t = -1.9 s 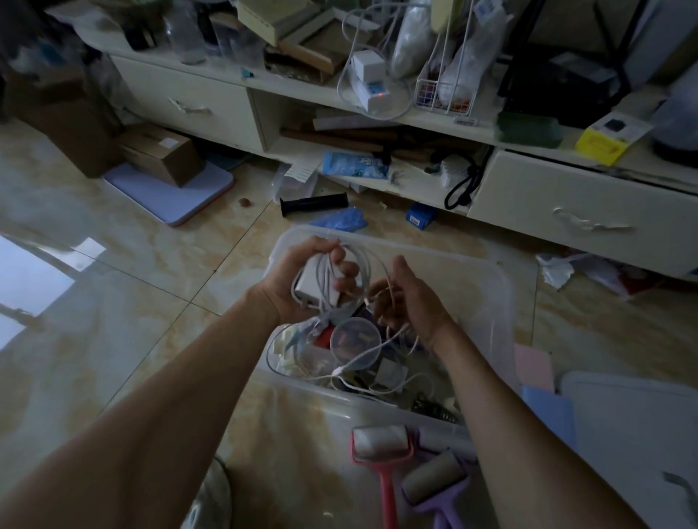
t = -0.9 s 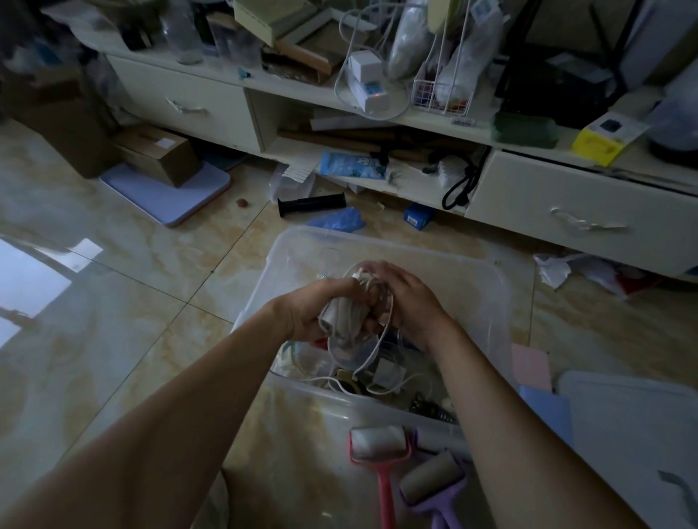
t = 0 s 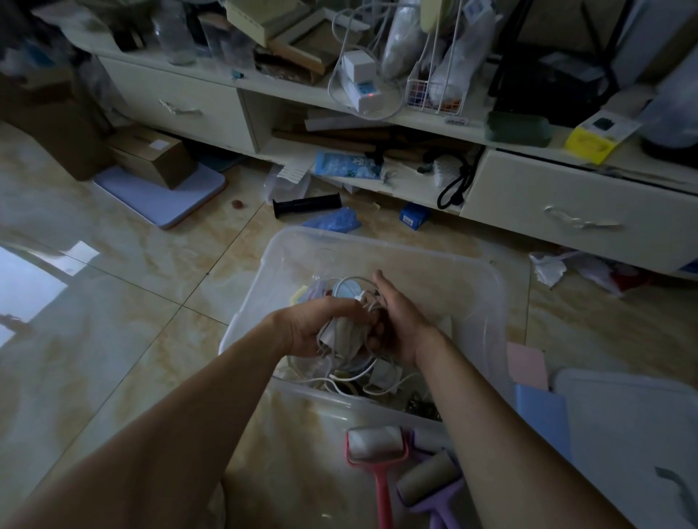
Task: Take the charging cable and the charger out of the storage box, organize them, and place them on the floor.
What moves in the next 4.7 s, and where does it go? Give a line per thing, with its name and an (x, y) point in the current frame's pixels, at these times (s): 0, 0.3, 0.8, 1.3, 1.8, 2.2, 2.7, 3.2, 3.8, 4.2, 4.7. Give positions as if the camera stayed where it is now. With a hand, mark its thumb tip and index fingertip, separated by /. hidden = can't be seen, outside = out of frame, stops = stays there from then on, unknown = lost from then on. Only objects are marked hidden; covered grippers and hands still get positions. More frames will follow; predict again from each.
white charger with cable: (345, 332) (355, 336) (361, 327) (390, 316) (392, 308) (402, 319) (424, 315) (396, 333) (379, 332) (347, 397) (304, 448)
left hand: (368, 320)/(379, 327) (382, 320)/(388, 328) (370, 293)/(375, 310) (369, 274)/(377, 288) (376, 249)/(397, 291) (392, 283)/(410, 315) (369, 342)/(367, 345) (393, 290)/(401, 306) (364, 307)/(366, 317) (342, 384)/(361, 385) (301, 462)/(304, 457)
right hand: (375, 271)/(345, 308) (386, 274)/(355, 305) (379, 279)/(357, 299) (398, 281)/(365, 289) (437, 281)/(413, 290) (444, 278)/(422, 298) (475, 292)/(464, 301) (435, 297)/(429, 320) (404, 282)/(397, 293) (356, 373)/(366, 382) (314, 435)/(322, 415)

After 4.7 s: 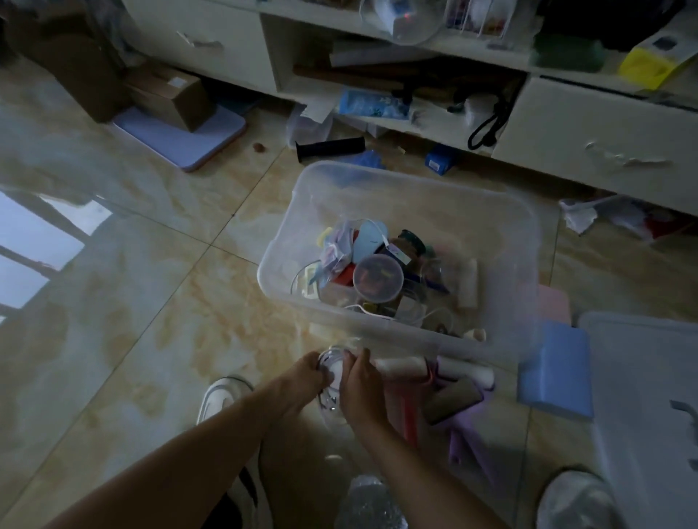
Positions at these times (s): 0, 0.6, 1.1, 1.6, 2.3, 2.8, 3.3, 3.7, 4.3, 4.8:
white charger with cable: (333, 374) (320, 363) (322, 357) (319, 356) (311, 357) stops
white charger with tagged cable: (410, 312) (410, 312) (410, 312) (410, 312) (410, 312) (410, 312) (405, 310) (409, 318) (451, 213) (383, 221)
left hand: (334, 381)/(336, 377) (308, 355)/(311, 334) (311, 327)/(304, 325) (303, 329)/(297, 323) (313, 334)/(304, 330) (376, 265)/(372, 269) (377, 260)/(382, 268) (371, 255)/(383, 262) (421, 192)/(442, 208) (402, 199)/(390, 208)
right hand: (345, 358)/(351, 343) (320, 356)/(337, 352) (342, 343)/(342, 349) (330, 343)/(336, 351) (320, 359)/(321, 365) (427, 303)/(419, 305) (404, 341)/(409, 308) (406, 332)/(420, 311) (460, 194)/(446, 179) (452, 219)/(472, 181)

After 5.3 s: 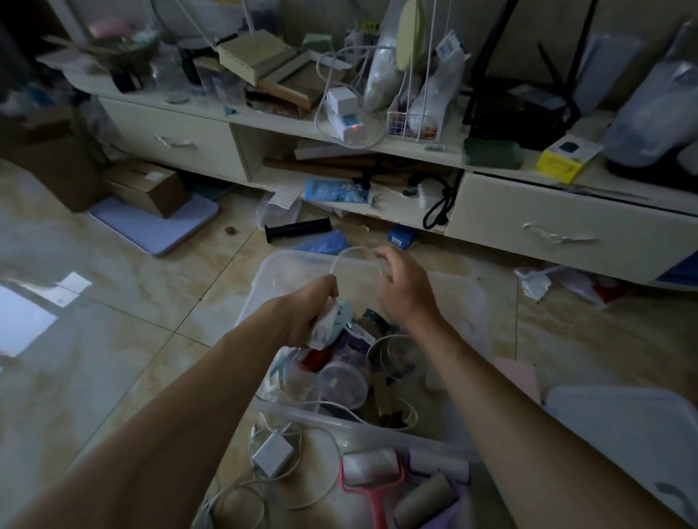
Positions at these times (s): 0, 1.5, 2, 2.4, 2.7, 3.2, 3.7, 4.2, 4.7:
white charger with tagged cable: (325, 323) (319, 319) (334, 324) (346, 324) (335, 288) (313, 303) (332, 343) (339, 321) (304, 277)
left hand: (340, 293)/(341, 310) (322, 296)/(327, 293) (340, 303)/(358, 313) (355, 286)/(372, 327) (341, 254)/(355, 258) (342, 290)/(324, 302) (363, 312)/(358, 342) (351, 294)/(370, 290) (317, 256)/(305, 248)
right hand: (383, 271)/(372, 257) (372, 295)/(377, 319) (375, 276)/(371, 297) (369, 285)/(372, 295) (363, 316)/(362, 339) (342, 319)/(343, 325) (348, 314)/(362, 313) (361, 298)/(356, 318) (346, 338)/(356, 347)

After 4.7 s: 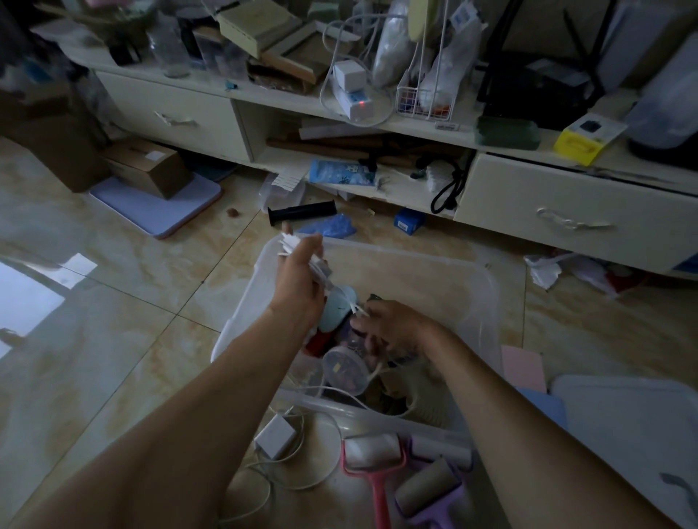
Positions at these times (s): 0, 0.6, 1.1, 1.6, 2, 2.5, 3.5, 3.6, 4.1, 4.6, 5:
white charger with tagged cable: (308, 260) (336, 301) (349, 332) (311, 273) (335, 274) (342, 312) (329, 251) (324, 251) (358, 314) (338, 284) (310, 263)
plastic packet of pastel items: (310, 300) (310, 300) (310, 300) (310, 300) (310, 300) (310, 300) (352, 327) (355, 325) (342, 339) stops
left hand: (321, 238)/(308, 230) (356, 288)/(349, 295) (373, 294)/(392, 324) (325, 248)/(325, 238) (362, 279)/(358, 277) (383, 324)/(360, 330) (336, 222)/(341, 211) (327, 224)/(328, 212) (371, 268)/(375, 312) (342, 250)/(354, 236) (335, 265)/(324, 243)
right hand: (350, 323)/(360, 333) (350, 283)/(347, 309) (363, 276)/(374, 286) (353, 362)/(353, 369) (347, 341)/(350, 345) (367, 306)/(367, 299) (373, 286)/(390, 298) (386, 298)/(403, 312) (379, 253)/(379, 275) (366, 307)/(368, 333) (347, 345)/(349, 339)

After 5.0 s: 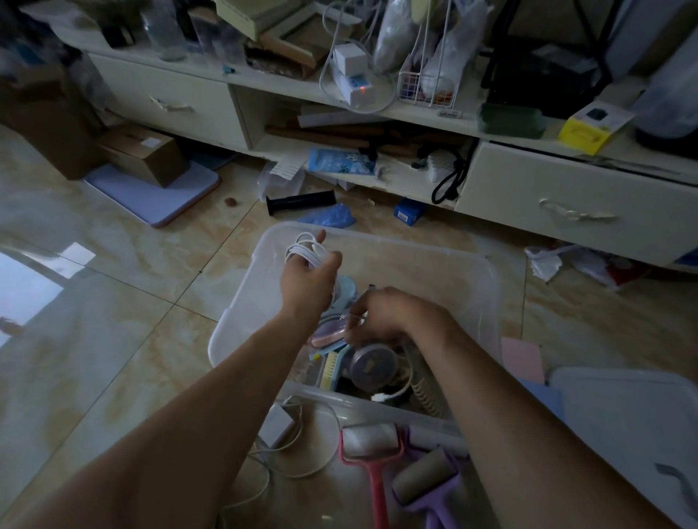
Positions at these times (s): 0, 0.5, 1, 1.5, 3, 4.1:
white charger with tagged cable: (309, 252) (338, 320) (341, 313) (355, 312) (361, 316) (272, 444)
left hand: (334, 254)/(323, 232) (363, 274)/(376, 316) (366, 294)/(380, 309) (380, 264)/(384, 302) (355, 306)/(347, 320) (261, 440)/(252, 443)
right hand: (346, 335)/(348, 329) (356, 273)/(363, 271) (373, 263)/(341, 296) (378, 262)/(347, 287) (385, 281)/(386, 297) (275, 470)/(281, 416)

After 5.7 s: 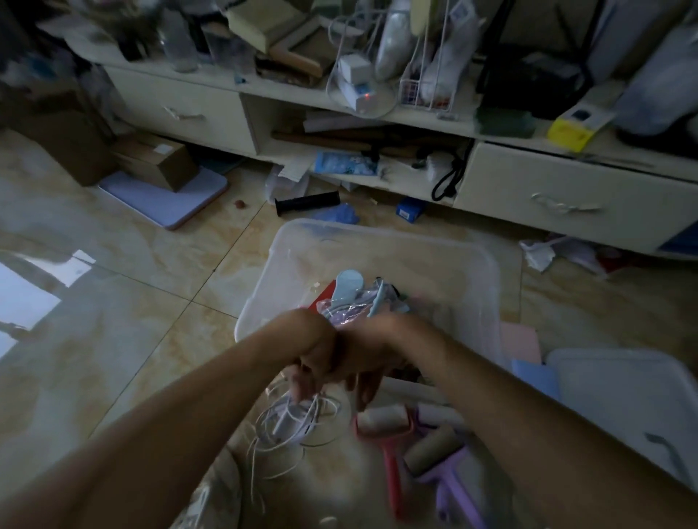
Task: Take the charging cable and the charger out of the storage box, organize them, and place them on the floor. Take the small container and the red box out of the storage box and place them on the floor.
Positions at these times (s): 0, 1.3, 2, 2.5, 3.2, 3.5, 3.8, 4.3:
small round clear container: hidden (394, 350) (394, 311) (376, 291) (244, 228) (230, 270) (246, 293) (252, 286)
plastic packet of pastel items: (354, 307) (354, 307) (354, 307) (354, 307) (354, 307) (354, 307) (354, 307) (334, 313)
left hand: (317, 378)/(306, 386) (395, 351)/(384, 330) (394, 304)/(382, 293) (373, 277)/(362, 274) (228, 227)/(229, 230) (212, 264)/(212, 268) (237, 291)/(238, 300) (248, 289)/(254, 299)
right hand: (325, 383)/(338, 382) (399, 352)/(394, 331) (396, 296)/(400, 309) (388, 271)/(394, 288) (305, 242)/(305, 249) (332, 264)/(330, 273) (346, 274)/(341, 278) (341, 295)/(338, 290)

